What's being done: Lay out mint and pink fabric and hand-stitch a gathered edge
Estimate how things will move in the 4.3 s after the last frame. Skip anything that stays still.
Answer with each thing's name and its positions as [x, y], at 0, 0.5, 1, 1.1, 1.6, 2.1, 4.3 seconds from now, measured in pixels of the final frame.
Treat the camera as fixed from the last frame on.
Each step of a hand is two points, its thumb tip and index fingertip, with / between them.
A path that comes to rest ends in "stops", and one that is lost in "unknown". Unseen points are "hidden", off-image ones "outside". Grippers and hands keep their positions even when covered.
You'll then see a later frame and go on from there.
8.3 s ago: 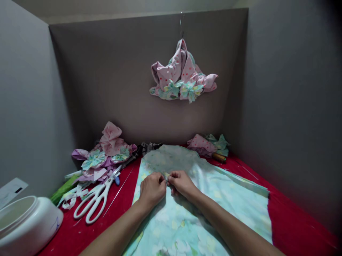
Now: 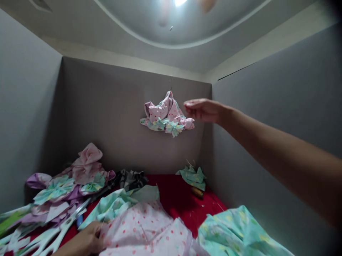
pink polka-dot fabric: [150, 233] [145, 228] [151, 247] [150, 251] [147, 232] [144, 228] outside
left hand: [114, 242]/[107, 252] [115, 241]/[106, 250] [116, 238]/[108, 246] [116, 238]/[108, 246] [113, 241]/[110, 252] [115, 240]/[109, 249] outside
right hand: [187, 107]/[185, 107] [187, 114]/[186, 115] [202, 160]/[203, 163] [199, 193]/[203, 197] [183, 154]/[190, 156] [187, 119]/[187, 120] outside

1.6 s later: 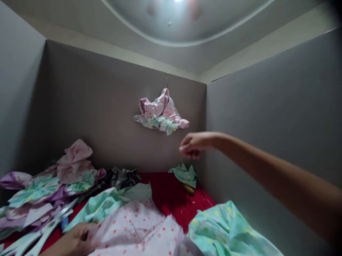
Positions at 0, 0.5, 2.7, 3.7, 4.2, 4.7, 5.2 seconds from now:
pink polka-dot fabric: [139, 231] [135, 227] outside outside outside outside outside
left hand: [103, 243]/[98, 254] [104, 241]/[98, 251] outside [143, 216]/[141, 223] [143, 216]/[145, 222] [144, 223]/[144, 225] [151, 224]/[148, 227]
right hand: [177, 152]/[184, 154] [182, 117]/[182, 119] [203, 250]/outside [153, 232]/[146, 222] [154, 210]/[145, 228] [147, 225]/[145, 221] [150, 227]/[146, 219]

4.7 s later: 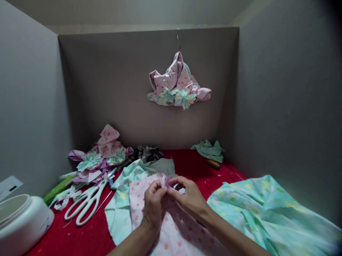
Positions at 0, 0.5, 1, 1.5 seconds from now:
pink polka-dot fabric: [174, 224] [174, 228] [169, 231] [155, 202]
right hand: [169, 188]/[168, 186] [172, 190]/[168, 184] [171, 200]/[162, 184] [164, 200]/[161, 182]

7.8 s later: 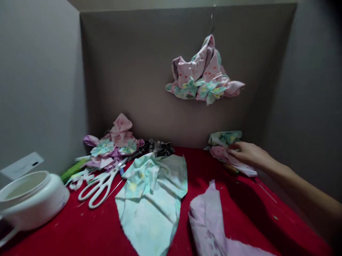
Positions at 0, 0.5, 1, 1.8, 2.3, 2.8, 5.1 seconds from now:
mint floral fabric piece: [152, 196] [155, 183] [176, 226] [171, 220] [173, 220] [173, 217] hidden
pink polka-dot fabric: [211, 226] [230, 234] outside stops

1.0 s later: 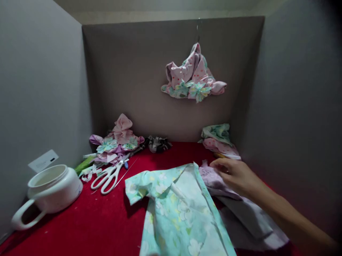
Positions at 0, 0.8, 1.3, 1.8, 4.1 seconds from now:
mint floral fabric piece: [176, 210] [171, 207] [173, 205] [174, 203] hidden
left hand: outside [146, 173]/[148, 175] [142, 158]/[141, 160] [155, 163]/[153, 170] unknown
right hand: [218, 169]/[210, 169] [206, 184]/[203, 183] [210, 187]/[191, 169] [195, 173]/[188, 169] unknown

